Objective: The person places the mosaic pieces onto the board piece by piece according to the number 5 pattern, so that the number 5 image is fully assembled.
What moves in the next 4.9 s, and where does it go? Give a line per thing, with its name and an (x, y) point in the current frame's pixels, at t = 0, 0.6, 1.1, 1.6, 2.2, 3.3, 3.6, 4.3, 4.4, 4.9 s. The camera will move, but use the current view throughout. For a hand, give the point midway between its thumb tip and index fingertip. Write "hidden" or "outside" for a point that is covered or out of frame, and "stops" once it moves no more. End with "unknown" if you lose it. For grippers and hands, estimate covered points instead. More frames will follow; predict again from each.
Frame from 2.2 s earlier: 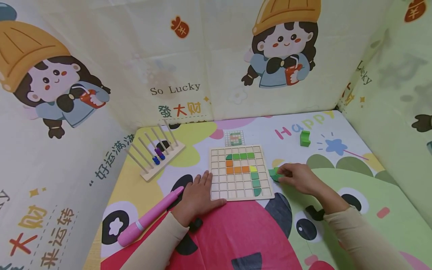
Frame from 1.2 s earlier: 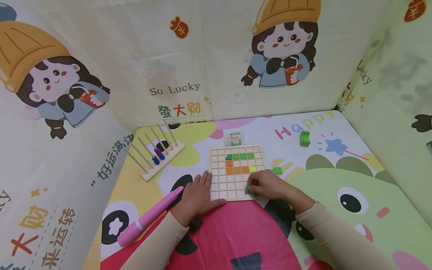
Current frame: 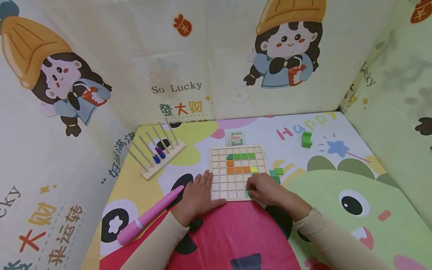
teal square mosaic tile: (273, 173) (273, 173) (273, 173) (273, 173) (273, 172) (241, 190) stops
right hand: (249, 195) (264, 181) (274, 175) (274, 176) (273, 174) (242, 192) (241, 194) (240, 195) (240, 195) (244, 186)

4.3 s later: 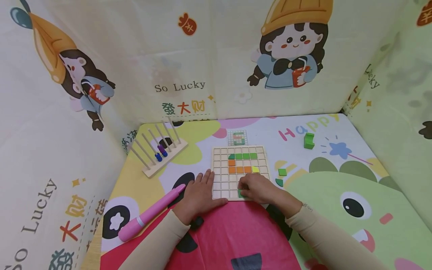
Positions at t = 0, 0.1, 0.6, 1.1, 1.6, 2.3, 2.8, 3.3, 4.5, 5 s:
teal quarter-circle mosaic tile: (279, 182) (279, 182) (279, 182) (279, 181) (279, 181) (278, 181) (272, 178) (244, 184) (233, 193) (234, 194)
right hand: (241, 195) (241, 195) (246, 186) (268, 177) (281, 184) (280, 185) (273, 179) (246, 187) (235, 194) (234, 194)

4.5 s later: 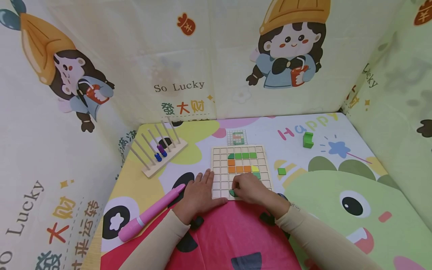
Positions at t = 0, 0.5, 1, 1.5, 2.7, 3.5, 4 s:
light green square mosaic tile: (282, 171) (282, 171) (282, 170) (282, 170) (263, 175) (232, 182) hidden
right hand: (234, 193) (234, 193) (255, 177) (281, 172) (265, 176) (233, 184) unknown

